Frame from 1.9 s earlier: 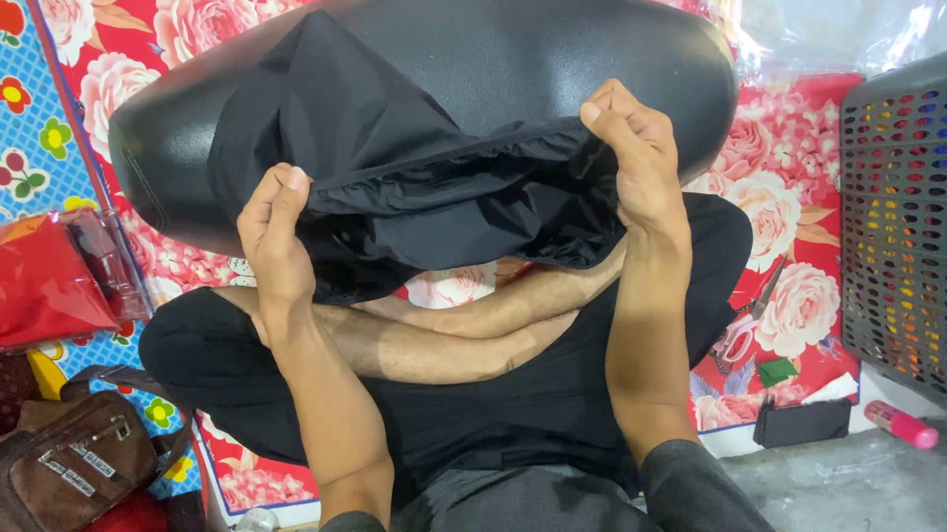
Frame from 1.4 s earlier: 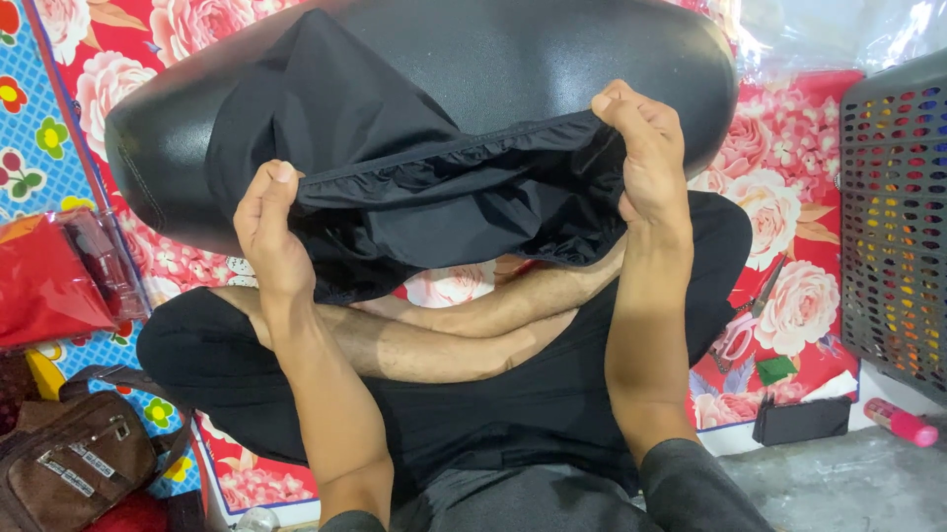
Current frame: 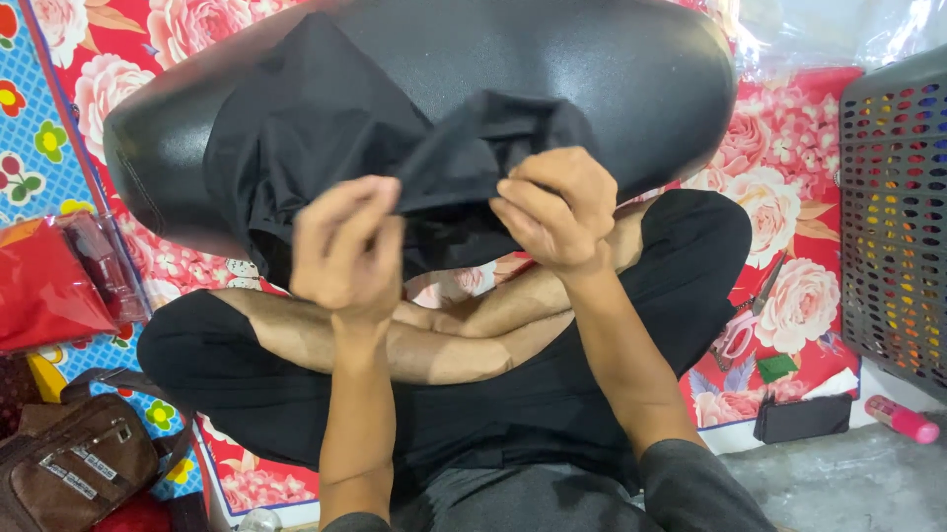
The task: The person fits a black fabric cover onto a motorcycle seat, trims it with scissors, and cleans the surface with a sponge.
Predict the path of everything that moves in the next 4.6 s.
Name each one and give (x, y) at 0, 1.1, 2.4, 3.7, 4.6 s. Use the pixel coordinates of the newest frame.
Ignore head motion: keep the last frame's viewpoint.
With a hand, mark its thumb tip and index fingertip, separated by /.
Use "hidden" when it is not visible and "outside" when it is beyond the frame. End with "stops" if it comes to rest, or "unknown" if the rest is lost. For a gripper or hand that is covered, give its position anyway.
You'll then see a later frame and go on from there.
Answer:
black fabric seat cover: (388, 155) (388, 156) (398, 184) (397, 159) (424, 165)
left hand: (381, 190)/(394, 185) (325, 181)/(330, 194) (314, 188)/(332, 204) (405, 225)/(364, 186) (306, 195)/(314, 200)
right hand: (494, 192)/(496, 183) (516, 145)/(527, 146) (566, 127)/(578, 160) (529, 167)/(515, 167) (577, 123)/(573, 143)

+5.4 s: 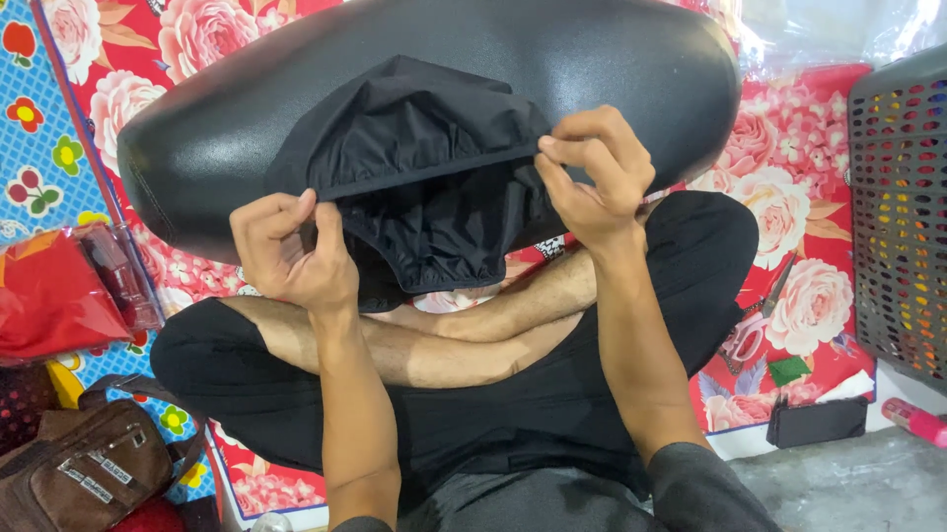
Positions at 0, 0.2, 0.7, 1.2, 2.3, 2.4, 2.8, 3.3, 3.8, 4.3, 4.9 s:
black fabric seat cover: (417, 174) (419, 175) (419, 176) (430, 188) (420, 180) (420, 178) (410, 194) (386, 190) (377, 185) (371, 187) (386, 180)
left hand: (308, 186)/(311, 189) (309, 197)/(311, 201) (353, 196)/(340, 176) (324, 201)/(339, 201) (434, 221)/(439, 204) (403, 212)/(423, 206) (298, 206)/(297, 199) (253, 256)/(234, 248) (237, 217)/(226, 223) (222, 214)/(200, 206) (235, 221)/(224, 216)
right hand: (547, 128)/(539, 147) (561, 127)/(559, 145) (539, 152)/(538, 135) (554, 143)/(556, 162) (479, 218)/(482, 220) (448, 224)/(450, 219) (448, 262)/(430, 240) (489, 198)/(484, 202) (460, 209)/(489, 194) (466, 249)/(436, 199) (505, 179)/(496, 186)

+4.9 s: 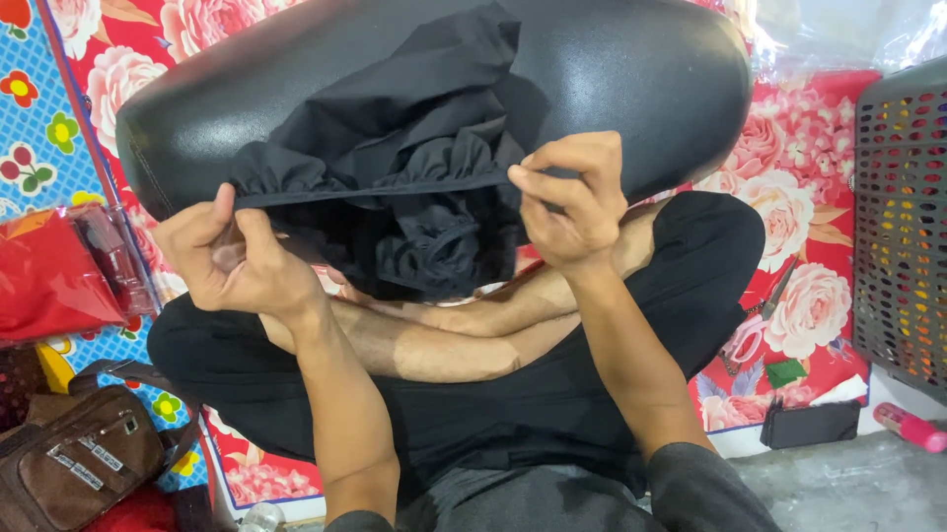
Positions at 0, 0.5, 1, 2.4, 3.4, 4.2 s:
black fabric seat cover: (400, 170) (422, 162) (465, 183) (416, 183) (309, 237) outside
left hand: (243, 206)/(232, 200) (242, 217)/(236, 215) (338, 210)/(345, 214) (211, 236)/(189, 225) outside outside
right hand: (521, 173)/(514, 180) (572, 149)/(563, 155) (572, 159)/(569, 159) (571, 147)/(562, 132) (723, 220)/(717, 230) outside

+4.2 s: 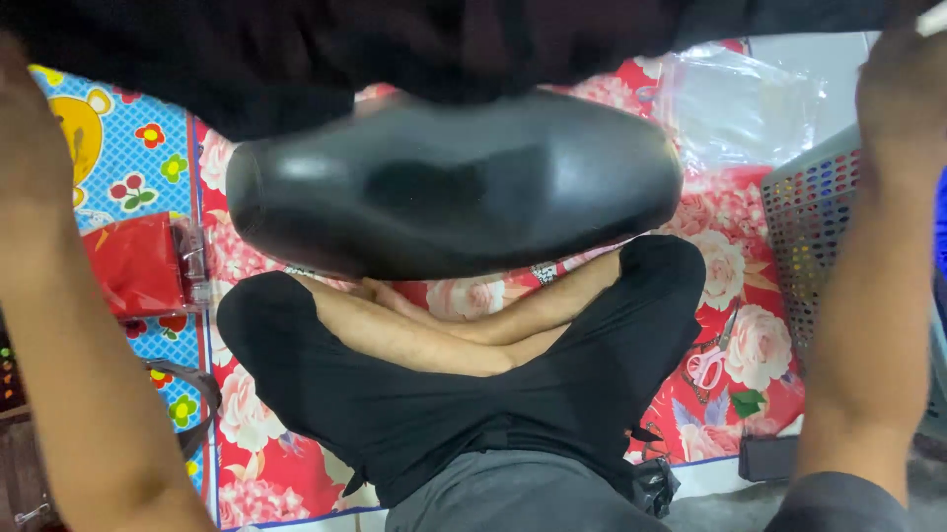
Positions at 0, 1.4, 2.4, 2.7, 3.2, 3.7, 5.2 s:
black fabric seat cover: (414, 44) (389, 130) (415, 189) (411, 190) (412, 193) (406, 194) (421, 199)
left hand: (92, 97)/(58, 45) (25, 161)/(59, 129) (200, 166)/(216, 163) (207, 141)/(210, 145) (223, 140)/(221, 141) (227, 172)/(226, 164) (209, 196)/(215, 186)
right hand: (791, 69)/(810, 25) (732, 110)/(708, 90) (650, 152)/(634, 142) (650, 154)/(635, 149) (653, 163)/(641, 160) (648, 164)/(639, 157) (646, 168)/(633, 157)

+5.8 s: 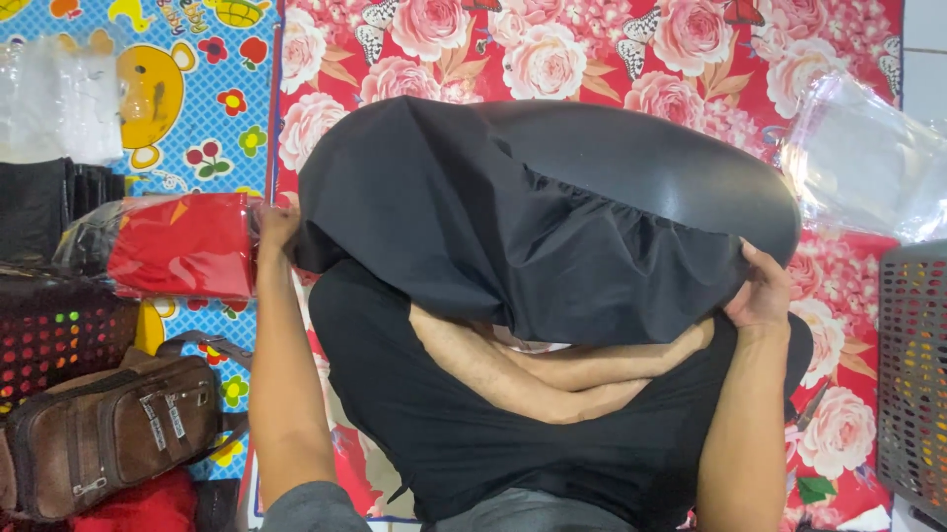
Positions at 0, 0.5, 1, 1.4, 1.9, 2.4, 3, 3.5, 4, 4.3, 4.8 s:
black fabric seat cover: (503, 236) (498, 233) (499, 230) (499, 234) (503, 231) (522, 230) (531, 210) (555, 219) (545, 220) stops
left hand: (294, 205)/(294, 219) (287, 241)/(298, 237) (298, 243)/(308, 250) (302, 248)/(307, 250) (313, 247)/(312, 240) (302, 282)/(305, 271) (268, 300)/(258, 293) (569, 270)/(549, 281) (551, 319)/(543, 322) (570, 302)/(580, 349) (816, 227)/(797, 230)
right hand: (749, 251)/(735, 231) (746, 248)/(734, 232) (746, 247)/(731, 232) (749, 246)/(735, 231) (757, 247)/(739, 226) (806, 234)/(792, 220) (811, 212)/(795, 212) (812, 224)/(800, 227) (784, 217)/(775, 223) (786, 220)/(777, 229) (825, 239)/(804, 235)

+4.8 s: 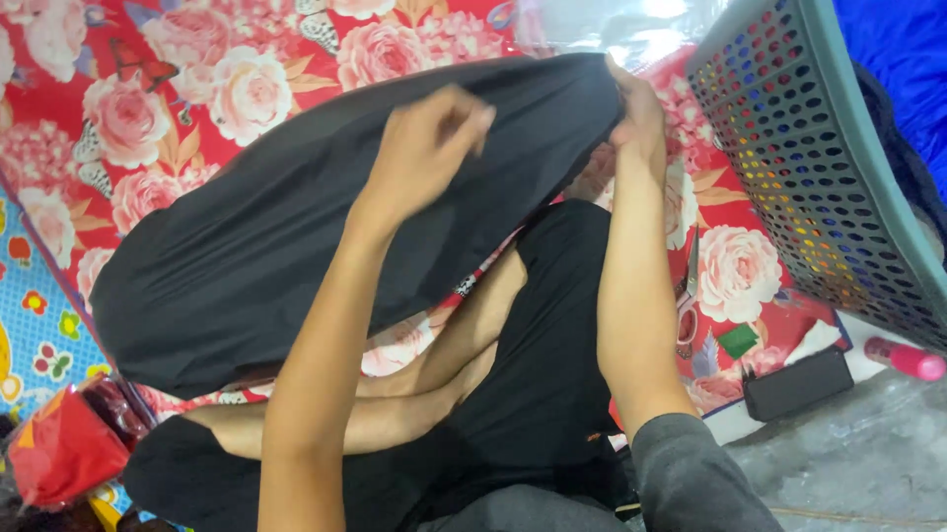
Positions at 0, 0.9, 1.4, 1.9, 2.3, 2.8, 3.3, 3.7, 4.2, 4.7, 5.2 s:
black fabric seat cover: (340, 229) (426, 179) (397, 183) (409, 187) (410, 195) (420, 186) (314, 191) (310, 206) (309, 211) (313, 212) (405, 181)
stack of clear plastic bags: (614, 24) (614, 24) (614, 24) (614, 24) (614, 24) (614, 24) (614, 24) (597, 22) (594, 17) (645, 10) hidden
left hand: (484, 119)/(479, 130) outside/(581, 12) (513, 41)/(493, 48) (529, 27)/(516, 29) (530, 34)/(520, 33) (525, 24)/(517, 23) (509, 51)/(500, 63) (508, 53)/(498, 65) (509, 54)/(498, 67) (520, 53)/(504, 65) (583, 27)/(574, 42)
right hand: (615, 58)/(598, 66) (608, 93)/(591, 111) (608, 121)/(601, 117) (605, 114)/(600, 118) (601, 118)/(598, 119) (599, 116)/(594, 120) (616, 111)/(627, 85) (599, 83)/(592, 41) (591, 35)/(583, 13) (583, 22)/(592, 14) (586, 85)/(562, 65)

